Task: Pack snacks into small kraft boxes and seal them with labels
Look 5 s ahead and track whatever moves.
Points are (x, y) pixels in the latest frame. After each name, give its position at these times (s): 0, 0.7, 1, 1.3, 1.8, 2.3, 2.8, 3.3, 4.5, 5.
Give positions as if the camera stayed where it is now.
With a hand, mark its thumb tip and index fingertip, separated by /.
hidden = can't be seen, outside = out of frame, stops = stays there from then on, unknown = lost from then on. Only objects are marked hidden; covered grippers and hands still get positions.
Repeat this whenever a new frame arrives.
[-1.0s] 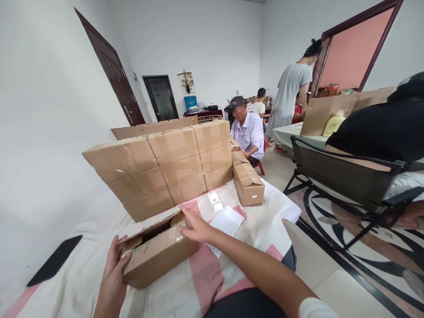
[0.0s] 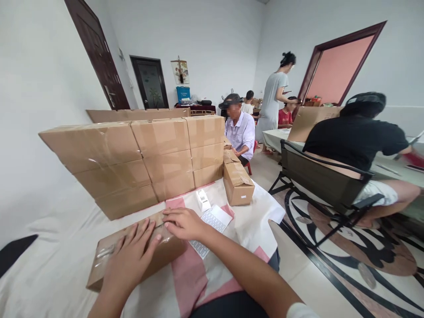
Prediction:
right hand: (166, 224)/(162, 223) (203, 195)/(205, 200) (202, 196)/(204, 199) (204, 199)/(204, 199) (202, 200)/(204, 198) (201, 196)/(203, 201) (201, 196)/(204, 202) (204, 200)/(206, 204) (204, 202)/(202, 203) (202, 196)/(202, 201)

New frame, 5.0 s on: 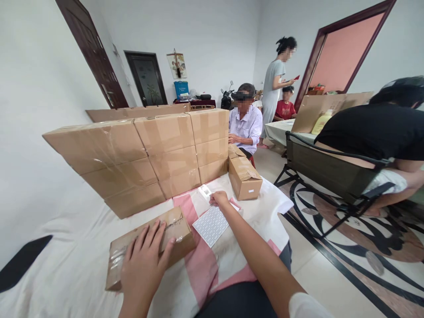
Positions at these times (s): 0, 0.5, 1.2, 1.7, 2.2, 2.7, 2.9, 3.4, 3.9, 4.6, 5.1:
left hand: (168, 240)/(164, 222) (168, 240)/(164, 223) (169, 239)/(164, 223) (169, 240)/(163, 224) (169, 241)/(163, 225) (169, 240)/(165, 223) (169, 240)/(165, 223) (169, 239)/(165, 224) (168, 240)/(165, 224) (166, 246)/(167, 230) (165, 248)/(168, 251)
right hand: (209, 193)/(209, 197) (210, 195)/(211, 198) (211, 194)/(211, 199) (210, 195)/(211, 200) (211, 194)/(211, 200) (211, 194)/(211, 200) (211, 195)/(212, 200) (210, 201)/(213, 201) (207, 197)/(211, 200) (175, 247)/(176, 246) (174, 236)/(177, 228)

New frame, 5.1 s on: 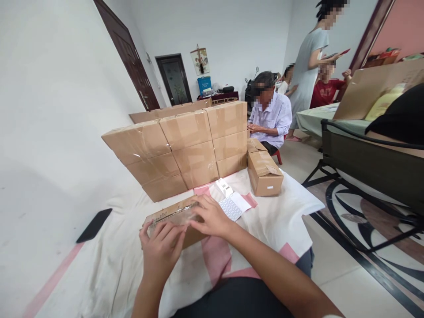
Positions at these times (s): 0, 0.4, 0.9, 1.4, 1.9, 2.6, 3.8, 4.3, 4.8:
small taped kraft box: (176, 226) (178, 227) (177, 227) (179, 224) (180, 226) (179, 226) (167, 226) stops
white sheet of small labels: (233, 207) (233, 207) (233, 207) (233, 207) (233, 207) (233, 207) (227, 209) (223, 209) (225, 213)
left hand: (181, 228)/(183, 231) (171, 229)/(174, 228) (185, 217)/(179, 216) (187, 216)/(184, 198) (187, 207)/(186, 201) (188, 216)/(186, 198) (227, 207)/(225, 203) (230, 208)/(220, 194) (224, 205)/(222, 195)
right hand: (189, 220)/(192, 214) (191, 219)/(186, 207) (191, 219)/(186, 207) (191, 218)/(186, 208) (192, 217)/(186, 208) (198, 202)/(192, 195) (230, 199)/(228, 194) (226, 203)/(217, 194) (225, 203)/(218, 193)

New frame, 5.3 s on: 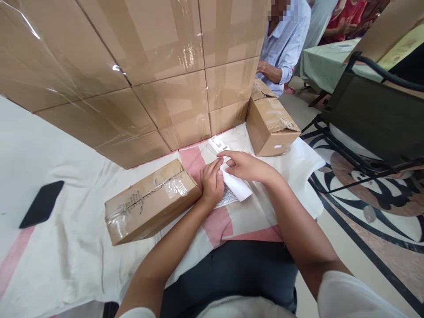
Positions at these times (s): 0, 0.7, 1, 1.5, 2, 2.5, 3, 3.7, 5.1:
tiny white label sticker: hidden hidden (219, 165) (224, 165) (215, 172) (205, 178) (196, 185) (193, 184) (196, 188)
left hand: (220, 171)/(223, 160) (220, 168)/(222, 170) (219, 169)/(221, 170) (219, 169)/(221, 170) (171, 179)/(165, 167) (149, 183)/(148, 186) (147, 183)/(144, 185) stops
right hand: (229, 171)/(217, 158) (239, 166)/(226, 152) (244, 154)/(238, 141) (231, 166)/(230, 169) (216, 174)/(212, 176) (204, 186)/(199, 187) (201, 185)/(197, 187) (202, 186)/(191, 185) (209, 195)/(193, 189)

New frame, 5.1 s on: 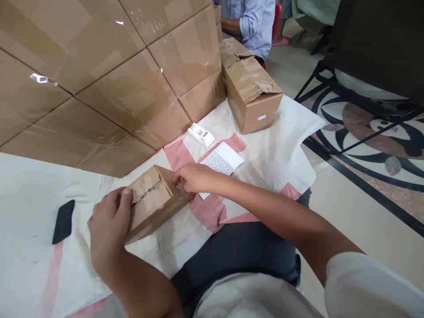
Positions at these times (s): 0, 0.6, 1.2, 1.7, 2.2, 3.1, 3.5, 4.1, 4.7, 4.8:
small taped kraft box: (150, 202) (152, 203) (152, 202) (152, 203) (154, 203) (157, 203) (156, 217) (340, 185) (276, 144) (280, 144)
left hand: (127, 190)/(129, 192) (127, 191)/(130, 192) (126, 191)/(130, 191) (127, 191)/(130, 191) (129, 191)/(132, 191) (134, 191)/(140, 188) (83, 209)/(119, 190) (155, 198)/(159, 192) (156, 198)/(162, 195) (155, 199)/(160, 195)
right hand: (193, 188)/(178, 185) (189, 187)/(177, 187) (189, 185)/(180, 187) (188, 185)/(179, 186) (192, 196)/(187, 192) (180, 218)/(149, 181) (182, 252)/(166, 206) (358, 223)/(417, 201) (272, 167)/(307, 145) (275, 171)/(312, 151)

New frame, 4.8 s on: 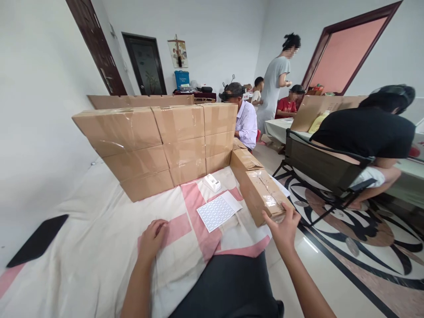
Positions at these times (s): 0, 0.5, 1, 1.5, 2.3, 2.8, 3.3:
right hand: (264, 212)/(282, 204) (263, 206)/(282, 198) (267, 208)/(286, 199) (265, 206)/(284, 197) (241, 169)/(251, 162) (245, 168)/(253, 163) (244, 166)/(252, 160)

